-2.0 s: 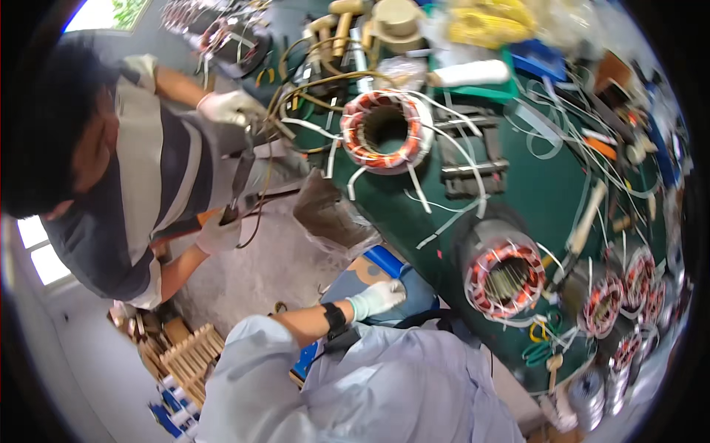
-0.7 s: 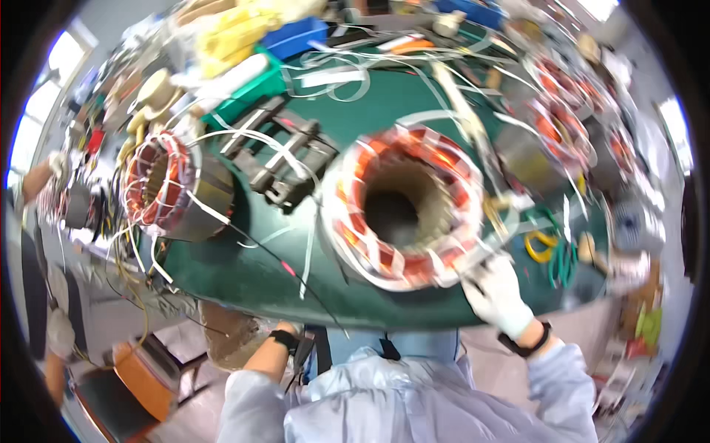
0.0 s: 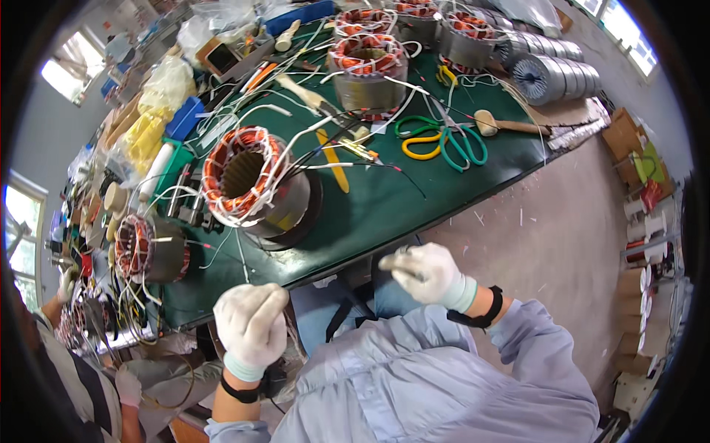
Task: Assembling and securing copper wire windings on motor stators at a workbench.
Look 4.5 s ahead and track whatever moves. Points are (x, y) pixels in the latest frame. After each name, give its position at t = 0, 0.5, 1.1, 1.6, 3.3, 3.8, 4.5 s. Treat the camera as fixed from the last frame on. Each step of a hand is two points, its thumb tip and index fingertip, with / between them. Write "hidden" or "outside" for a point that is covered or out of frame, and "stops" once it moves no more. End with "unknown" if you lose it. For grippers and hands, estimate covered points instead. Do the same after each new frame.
white lacing cord: (479, 81) (479, 81) (486, 72) (560, 214) (406, 263) (273, 270) (301, 275)
left hand: (276, 308)/(284, 296) (415, 174)/(426, 141) (388, 215)/(400, 182) (586, 320)/(600, 285) (396, 324)/(393, 320) (329, 328)/(341, 301) (264, 200)/(249, 195)
right hand: (402, 268)/(390, 261) (520, 123)/(512, 114) (509, 78)/(510, 81) unknown

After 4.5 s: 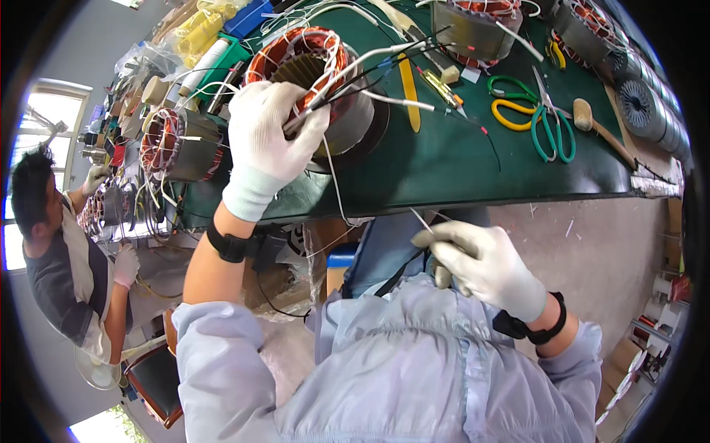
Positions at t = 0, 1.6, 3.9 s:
copper-wound motor stator with lead wires: (313, 91) (334, 86) (322, 88)
white lacing cord: (342, 210) (430, 217) (412, 171)
left hand: (324, 112)/(305, 102) (336, 118)/(346, 107) (328, 117)/(303, 112)
right hand: (440, 249)/(424, 249) (601, 328)/(606, 316) (541, 192)/(518, 191)

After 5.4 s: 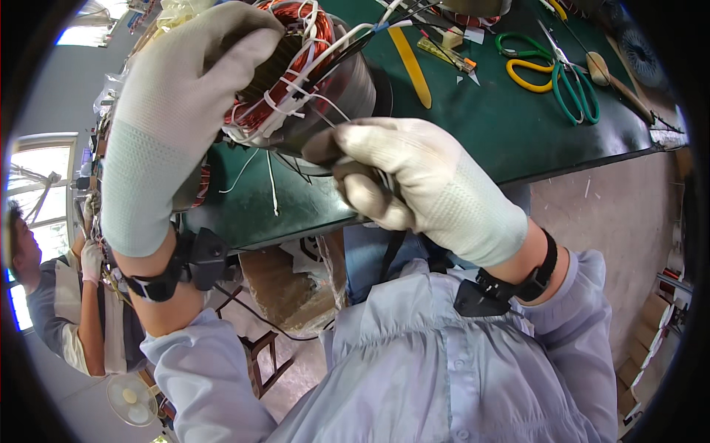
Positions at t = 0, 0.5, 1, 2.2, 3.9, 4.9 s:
copper-wound motor stator with lead wires: (308, 75) (333, 57) (292, 72) (277, 71) (290, 75) (360, 105)
white lacing cord: (335, 109) (392, 205) (438, 200) (360, 83) (495, 156) (492, 190)
left hand: (262, 37)/(267, 36) (253, 104)/(275, 76) (306, 106)/(321, 86) (305, 111)/(288, 85) (290, 113)/(263, 102) (376, 15)/(364, 15)
right hand: (344, 135)/(318, 171) (436, 227)/(405, 188) (622, 245)/(623, 225) (391, 142)/(352, 169) (608, 170)/(604, 169) (581, 200)/(562, 218)

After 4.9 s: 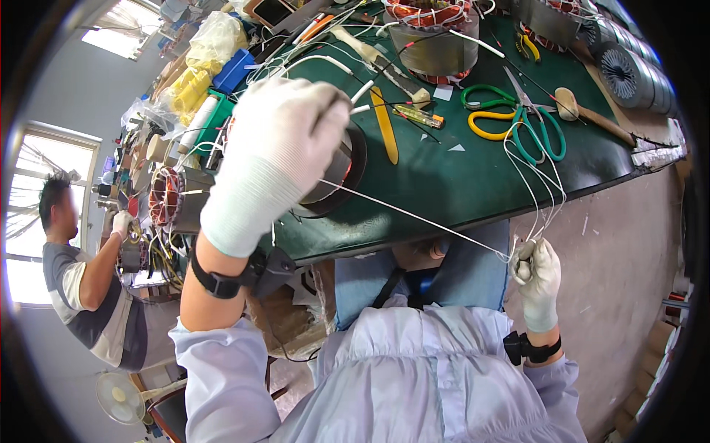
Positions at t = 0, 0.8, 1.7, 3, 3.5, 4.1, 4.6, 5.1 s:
copper-wound motor stator with lead wires: (331, 166) (287, 140) (283, 136) (289, 136) (307, 144) (292, 138) (284, 141) (273, 144)
white lacing cord: (455, 233) (463, 197) (393, 242) (321, 252) (333, 210) (399, 240) (434, 245) (313, 189)
left hand: (333, 103)/(330, 100) (327, 244)/(328, 243) (302, 166)/(280, 145) (257, 138)/(265, 125) (262, 157)/(279, 140) (282, 172)/(294, 156) (282, 177)/(290, 163) (333, 254)/(342, 236)
right hand: (542, 238)/(524, 255) (582, 254)/(573, 250) (486, 284)/(475, 279) (287, 189)/(285, 210) (372, 239)/(361, 201) (542, 283)/(529, 268) (567, 330)/(563, 337) (377, 212)/(361, 204)

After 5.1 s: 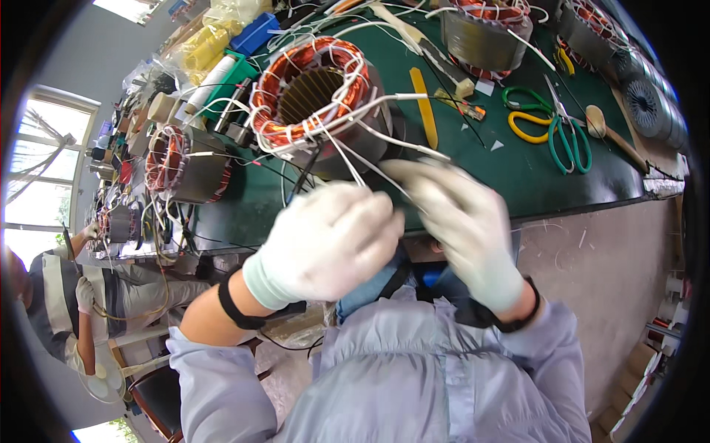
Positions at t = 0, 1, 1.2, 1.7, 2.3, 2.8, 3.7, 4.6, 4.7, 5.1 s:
copper-wound motor stator with lead wires: (319, 106) (327, 98) (328, 95) (328, 107) (319, 108) stops
white lacing cord: (361, 164) (355, 211) (410, 171) (486, 236) (402, 228) (357, 181) hidden (341, 157) stops
short white insulating sleeve: (410, 96) (410, 96) (410, 96) (410, 96) (410, 96) (410, 96) (348, 229) (342, 225) (340, 225) (352, 244)
left hand: (375, 242)/(392, 222) (347, 134)/(325, 120) (344, 132)/(322, 120) (315, 151)/(304, 124) (427, 221)/(415, 181) (413, 178)/(417, 149) (327, 249)/(333, 239) (321, 244)/(326, 222) (319, 243)/(324, 222) (330, 259)/(344, 256)
right hand: (432, 200)/(411, 189) (392, 227)/(382, 224) (451, 198)/(422, 221) (585, 279)/(571, 275) (638, 170)/(631, 151) (581, 204)/(565, 196) (350, 205)/(347, 198) (347, 214)/(342, 207) (335, 208)/(333, 209) (356, 189)/(343, 199)

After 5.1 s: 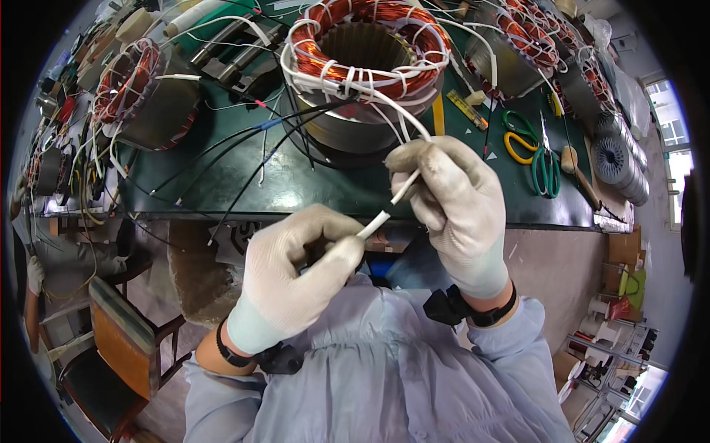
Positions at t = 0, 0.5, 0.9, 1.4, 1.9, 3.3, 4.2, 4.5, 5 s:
metal lacing needle: hidden hidden hidden hidden hidden hidden (462, 163) (465, 142) (433, 177)
short white insulating sleeve: (374, 225) (429, 211) (434, 175) (437, 171) (418, 200) (379, 202) (401, 199) (401, 199) (364, 217)
left hand: (351, 240)/(362, 238) (396, 172)/(430, 151) (417, 164)/(437, 150) (409, 157)/(434, 148) (394, 177)/(415, 174) (385, 224)/(384, 211) (411, 218)/(399, 185) (419, 229)/(413, 195) (372, 222)/(374, 208)
right hand: (420, 164)/(383, 171) (425, 217)/(409, 215) (445, 194)/(437, 185) (447, 188)/(434, 170) (435, 212)/(414, 205) (420, 188)/(402, 178) (447, 179)/(433, 160) (443, 153)/(430, 139) (413, 190)/(403, 162)

